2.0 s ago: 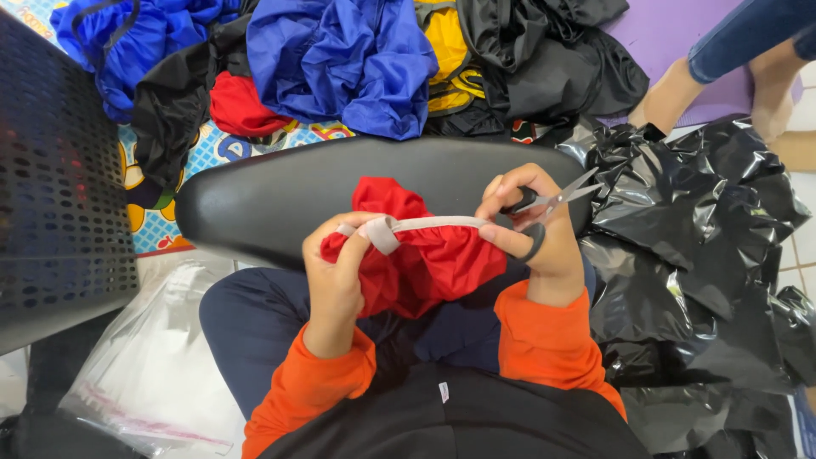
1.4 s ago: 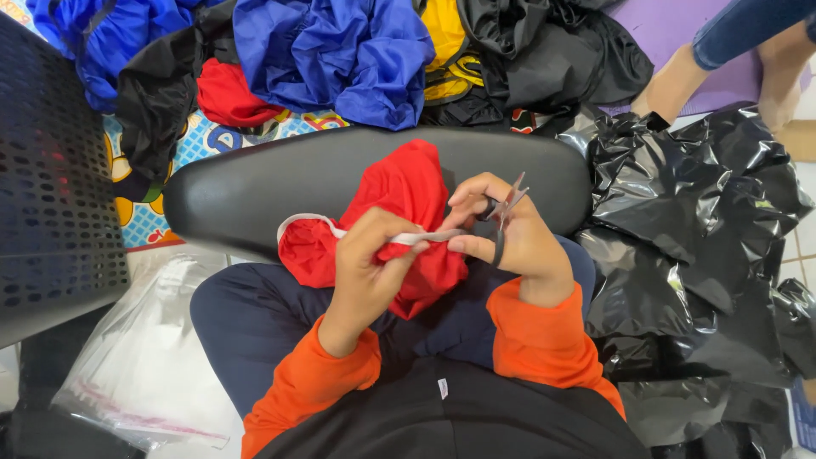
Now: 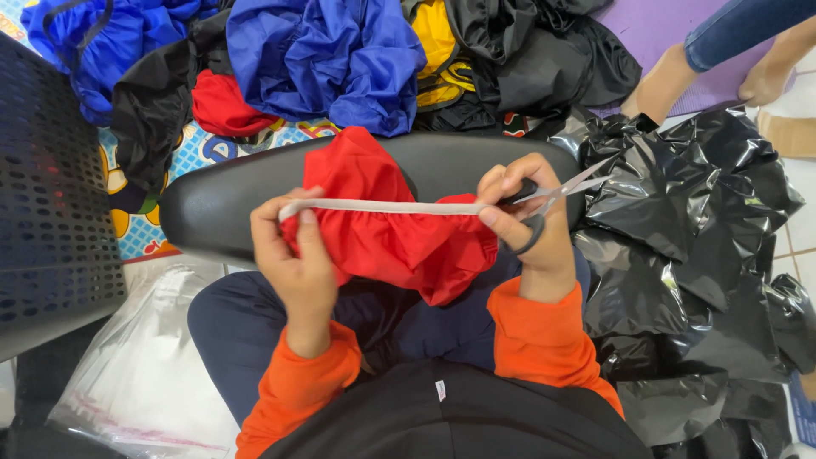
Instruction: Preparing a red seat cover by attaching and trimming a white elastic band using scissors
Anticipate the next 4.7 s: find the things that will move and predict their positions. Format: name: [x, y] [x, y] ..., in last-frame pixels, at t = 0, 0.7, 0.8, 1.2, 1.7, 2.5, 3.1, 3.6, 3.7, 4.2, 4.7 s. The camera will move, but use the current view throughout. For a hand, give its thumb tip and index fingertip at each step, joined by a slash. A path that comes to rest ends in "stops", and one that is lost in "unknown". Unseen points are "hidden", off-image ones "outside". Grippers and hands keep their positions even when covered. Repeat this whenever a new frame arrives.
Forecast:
red seat cover with white elastic: [389, 227] [349, 206] [352, 203] [370, 220] [378, 214] [370, 205] [373, 201] [391, 220] [390, 217] [386, 212] [379, 205]
black-handled scissors: [548, 200] [489, 225] [480, 225] [527, 200] [561, 188] [549, 190] [516, 217] [572, 199] [569, 198] [574, 196] [510, 214]
left hand: [309, 211]/[305, 208] [370, 236]/[372, 235] [362, 233]/[367, 234] [347, 231]/[348, 235] [312, 229]/[314, 232] [305, 212]/[277, 198] [382, 234]/[379, 226] [268, 214]/[268, 213] [272, 211]/[271, 212] [256, 209]/[254, 211] [417, 245]/[406, 237]
right hand: [476, 214]/[506, 190] [416, 245]/[446, 203] [418, 237]/[441, 205] [473, 237]/[487, 201] [503, 208]/[530, 175] [482, 203]/[514, 177] [456, 242]/[474, 211] [506, 225]/[532, 192] [501, 223]/[528, 192] [493, 196]/[529, 183] [442, 224]/[466, 199]

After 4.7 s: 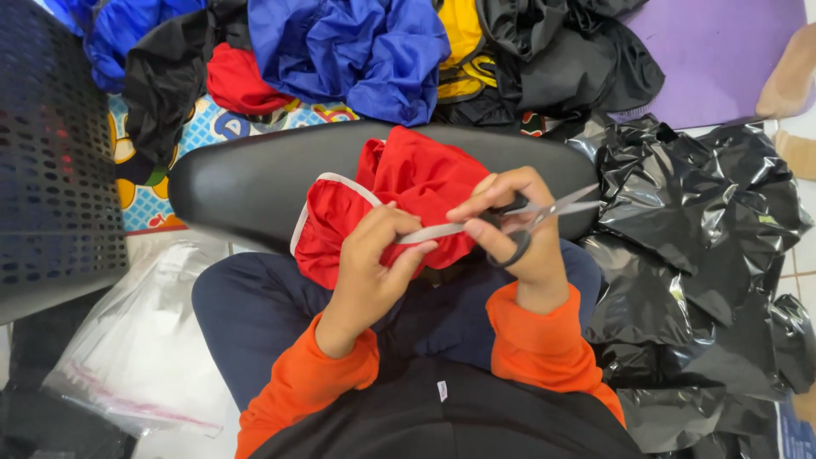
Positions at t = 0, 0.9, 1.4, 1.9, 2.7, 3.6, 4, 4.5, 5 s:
red seat cover with white elastic: [402, 198] [426, 227] [425, 207] [421, 226] [426, 244] [428, 235] [411, 225] [393, 230] [400, 226]
black-handled scissors: [533, 219] [564, 229] [518, 253] [518, 236] [548, 209] [552, 213] [516, 232] [489, 237] [567, 197]
left hand: [437, 241]/[426, 233] [373, 233]/[378, 231] [453, 267]/[425, 228] [397, 241]/[390, 243] [348, 222]/[340, 221] [359, 222]/[353, 189] [413, 248]/[425, 244] [372, 235]/[370, 231] [392, 255]/[388, 237]
right hand: [463, 223]/[490, 199] [482, 268]/[514, 220] [448, 255]/[478, 228] [452, 245]/[469, 226] [484, 233]/[513, 211] [485, 231]/[519, 211] [445, 256]/[478, 228] [433, 264]/[452, 235] [503, 216]/[535, 189]

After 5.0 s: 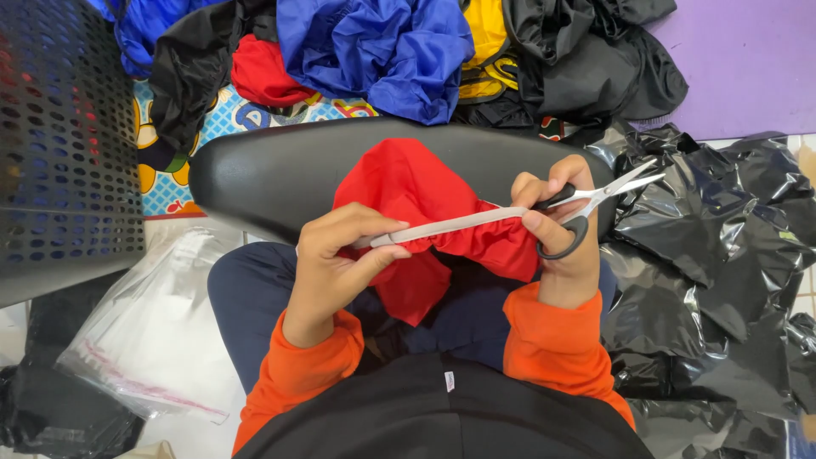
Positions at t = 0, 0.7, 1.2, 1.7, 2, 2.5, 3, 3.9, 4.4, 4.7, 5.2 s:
red seat cover with white elastic: [418, 219] [420, 222] [423, 222] [435, 209] [438, 234] [404, 212] [409, 220] [414, 237] [411, 236] [411, 230] [402, 232]
black-handled scissors: [589, 200] [588, 207] [604, 200] [588, 201] [582, 201] [468, 258] [530, 217] [536, 227] [546, 229] [595, 195] [601, 205]
left hand: [409, 248]/[406, 229] [392, 228]/[388, 217] [393, 238]/[394, 214] [434, 265]/[455, 232] [424, 245]/[429, 223] [420, 237]/[405, 222] [409, 239]/[413, 223] [376, 232]/[384, 194] [400, 233]/[397, 229] [320, 196]/[324, 199] [294, 189]/[295, 193]
right hand: [521, 216]/[556, 190] [510, 205]/[558, 190] [528, 187]/[580, 182] [530, 163]/[575, 177] [531, 200]/[566, 162] [430, 279]/[462, 258] [468, 201]/[499, 187] [477, 243]/[492, 209] [482, 242]/[498, 216] [524, 208]/[551, 182] [533, 215]/[563, 191]

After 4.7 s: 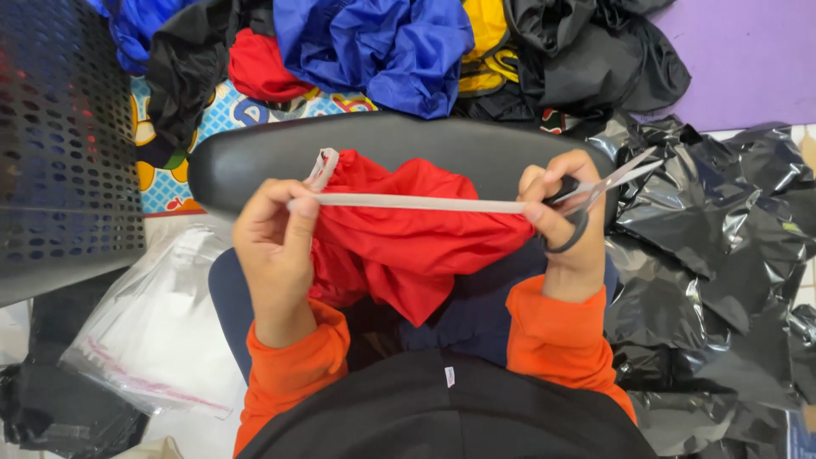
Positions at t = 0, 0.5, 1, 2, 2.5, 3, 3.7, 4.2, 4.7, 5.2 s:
red seat cover with white elastic: [408, 232] [399, 234] [402, 228] [431, 239] [434, 231] [427, 237] [413, 235] [426, 255] [444, 248] [449, 242]
black-handled scissors: [592, 194] [597, 204] [543, 220] [549, 231] [532, 222] [504, 244] [499, 222] [563, 214] [587, 212] [574, 217]
left hand: [316, 200]/[320, 202] [290, 193]/[292, 196] [360, 215]/[340, 175] [372, 218]/[360, 216] [324, 210]/[311, 220] [441, 250]/[449, 216] [396, 222]/[392, 216] [386, 238]/[380, 221] [417, 246]/[427, 249] [446, 255]/[416, 269]
right hand: [521, 209]/[547, 181] [530, 215]/[560, 190] [486, 228]/[508, 207] [484, 246]/[508, 223] [483, 197]/[513, 206] [440, 243]/[479, 238] [446, 221]/[466, 201] [498, 242]/[514, 214] [521, 230]/[546, 208] [506, 231]/[531, 213]

